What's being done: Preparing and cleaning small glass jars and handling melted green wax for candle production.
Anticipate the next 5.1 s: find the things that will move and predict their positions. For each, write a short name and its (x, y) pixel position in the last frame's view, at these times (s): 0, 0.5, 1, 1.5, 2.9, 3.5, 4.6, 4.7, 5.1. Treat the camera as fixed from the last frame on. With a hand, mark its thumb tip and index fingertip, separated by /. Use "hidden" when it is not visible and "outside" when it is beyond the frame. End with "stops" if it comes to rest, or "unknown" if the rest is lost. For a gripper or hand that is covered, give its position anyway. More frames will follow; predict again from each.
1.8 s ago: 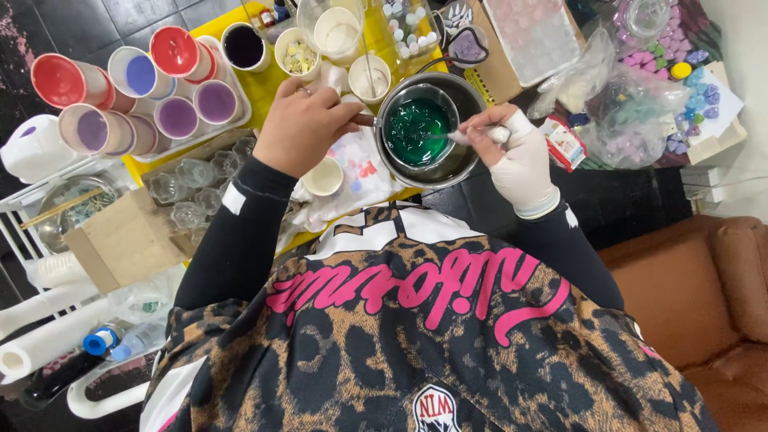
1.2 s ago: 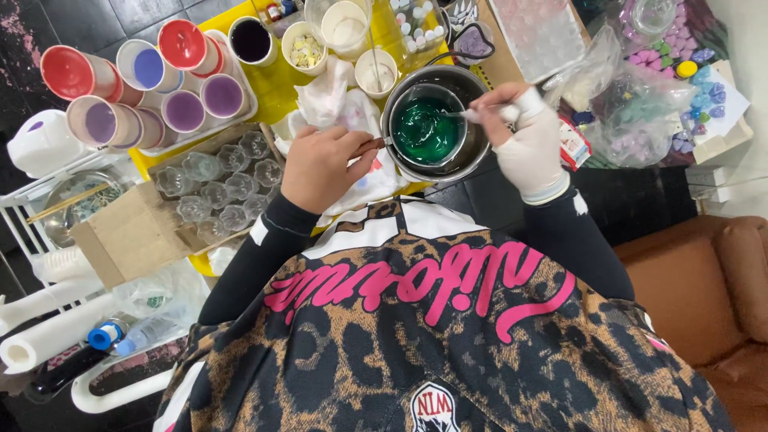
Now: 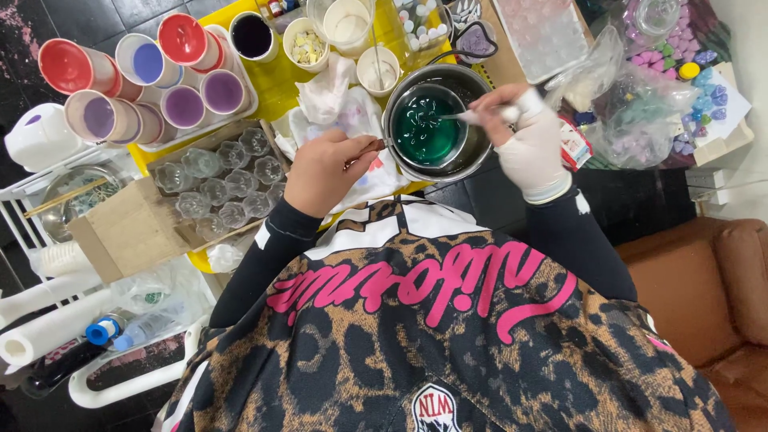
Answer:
long metal spoon with white handle: (468, 116) (461, 132) (476, 127) (483, 124) (499, 146) (487, 132) (500, 111) (493, 123) (484, 140)
right hand: (483, 112)/(487, 103) (473, 125)/(473, 118) (489, 114)/(490, 105) (505, 122)/(518, 113) (528, 161)/(540, 161) (516, 111)/(535, 107) (534, 111)/(556, 102) (523, 126)/(545, 119) (491, 164)/(522, 167)

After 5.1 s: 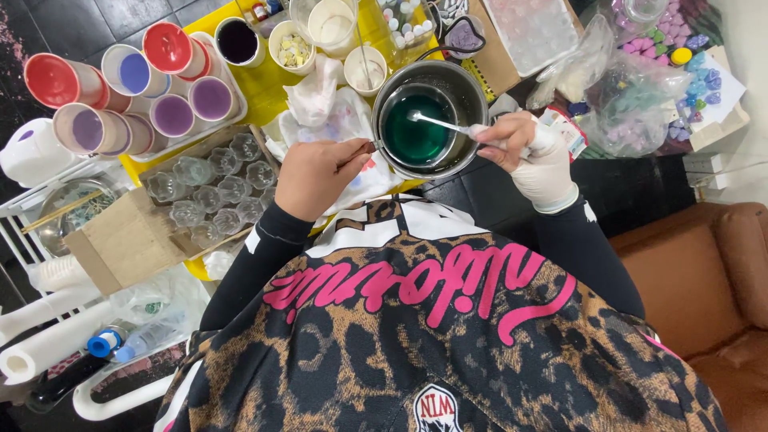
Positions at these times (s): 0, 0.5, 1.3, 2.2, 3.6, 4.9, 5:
long metal spoon with white handle: (473, 131) (484, 136) (466, 120) (476, 146) (489, 145) (451, 113) (448, 125)
right hand: (480, 155)/(512, 158) (502, 160)/(538, 172) (485, 125)/(498, 114) (484, 146)/(495, 141) (532, 134)/(544, 128) (469, 106)/(475, 96) (464, 110)/(468, 101)

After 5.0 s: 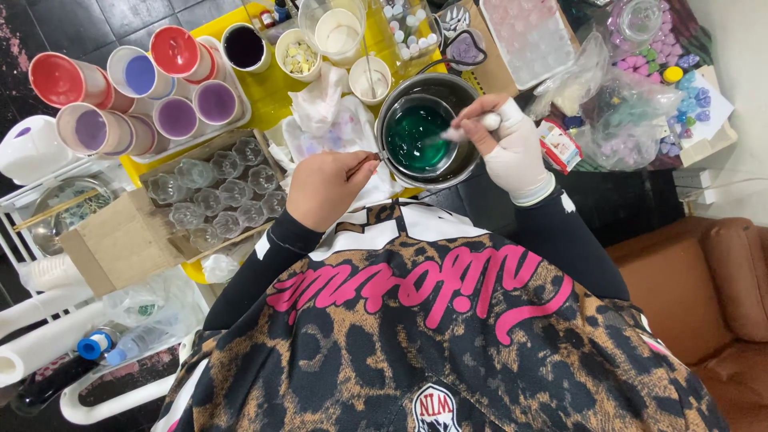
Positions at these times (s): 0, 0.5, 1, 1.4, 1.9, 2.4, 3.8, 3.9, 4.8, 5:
small steel saucepan with handle: (420, 136) (419, 132) (416, 126) (419, 125) (414, 120) (398, 126) (326, 112) (324, 113) (325, 121) (325, 122)
long metal spoon with white handle: (455, 133) (465, 114) (478, 124) (499, 118) (490, 121) (473, 125) (356, 139) stops
left hand: (375, 165)/(374, 162) (375, 166)/(370, 164) (371, 163)/(362, 166) (369, 159)/(360, 161) (358, 150)/(351, 151) (341, 151)/(338, 151) (280, 144)/(279, 140) (279, 145)/(279, 141) (290, 158)/(286, 150) (291, 161)/(287, 152)
right hand: (471, 119)/(475, 111) (477, 110)/(481, 100) (504, 122)/(516, 107) (541, 123)/(557, 114) (530, 131)/(543, 118) (513, 127)/(523, 114) (387, 168)/(380, 143) (380, 172)/(373, 147) (380, 172)/(364, 156) (379, 175)/(364, 160)

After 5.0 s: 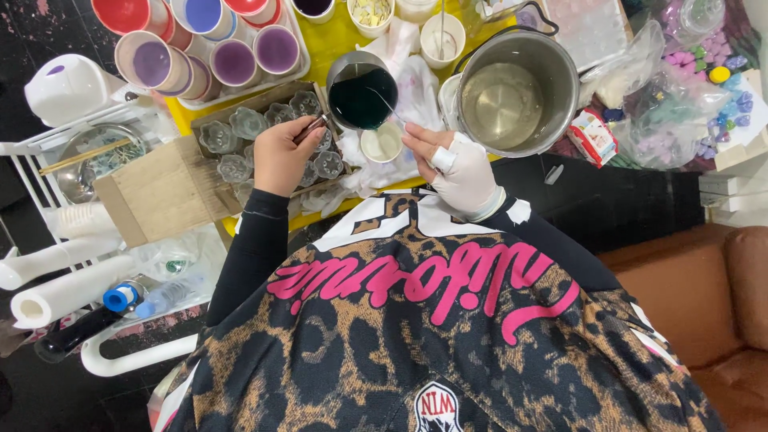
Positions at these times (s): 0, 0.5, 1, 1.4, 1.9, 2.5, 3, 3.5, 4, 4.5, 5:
small steel saucepan with handle: (361, 91) (361, 89) (359, 90) (358, 93) (361, 101) (365, 109) (359, 113) (359, 119) (358, 116) (356, 115) (353, 112)
long metal spoon with white handle: (392, 113) (391, 115) (390, 115) (390, 116) (390, 132) (394, 137) (392, 145) (393, 149) (394, 144) (395, 148) (392, 138)
left hand: (321, 131)/(317, 121) (320, 132)/(314, 119) (318, 134)/(313, 120) (316, 142)/(312, 126) (318, 149)/(312, 132) (320, 155)/(315, 136) (314, 158)/(309, 139) stops
right hand: (417, 155)/(404, 138) (417, 161)/(401, 142) (418, 159)/(402, 142) (418, 161)/(403, 147) (418, 169)/(395, 156) (420, 174)/(398, 164) (423, 183)/(399, 172) (427, 183)/(406, 173) (425, 180)/(405, 172) (430, 183)/(410, 175) (429, 178)/(406, 167)

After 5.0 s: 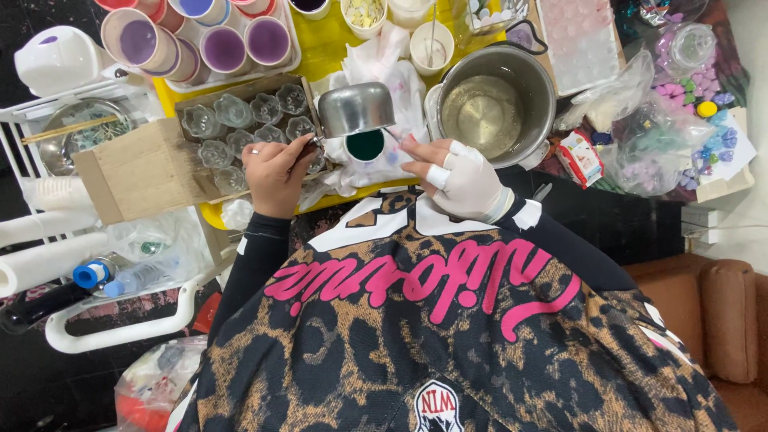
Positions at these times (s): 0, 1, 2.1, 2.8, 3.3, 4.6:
small steel saucepan with handle: (356, 109) (362, 114) (357, 122) (354, 118) (352, 117) (347, 122)
long metal spoon with white handle: (395, 138) (395, 151) (385, 162) (388, 166) (387, 161) (395, 162)
left hand: (313, 155)/(309, 136) (313, 156)/(309, 137) (303, 158)/(302, 140) (300, 155)/(299, 136) (297, 155)/(296, 134) (292, 154)/(289, 135)
right hand: (427, 180)/(406, 167) (417, 191)/(403, 175) (406, 211)/(394, 195) (411, 205)/(401, 196) (404, 203)/(395, 194) (417, 175)/(414, 171)

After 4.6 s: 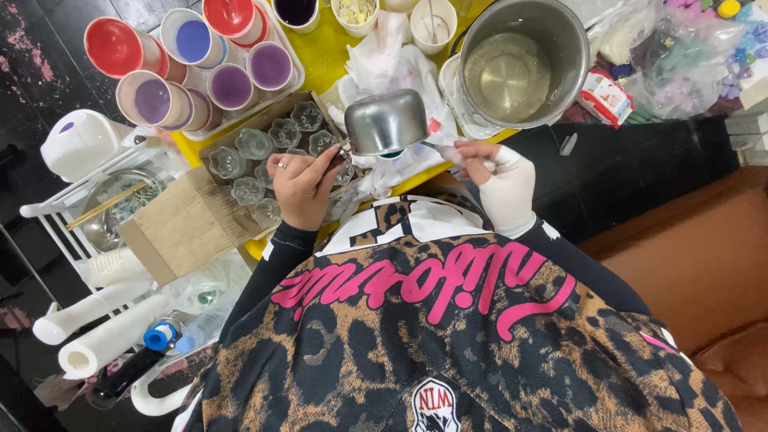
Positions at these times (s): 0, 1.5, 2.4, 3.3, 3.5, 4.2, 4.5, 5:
small steel saucepan with handle: (385, 122) (383, 124) (386, 125) (368, 109) (370, 110) (387, 123) stops
right hand: (465, 157)/(461, 153) (467, 149)/(461, 146) (465, 149)/(460, 146) (461, 186)/(449, 179) (461, 179)/(454, 174) (471, 157)/(467, 153) stops

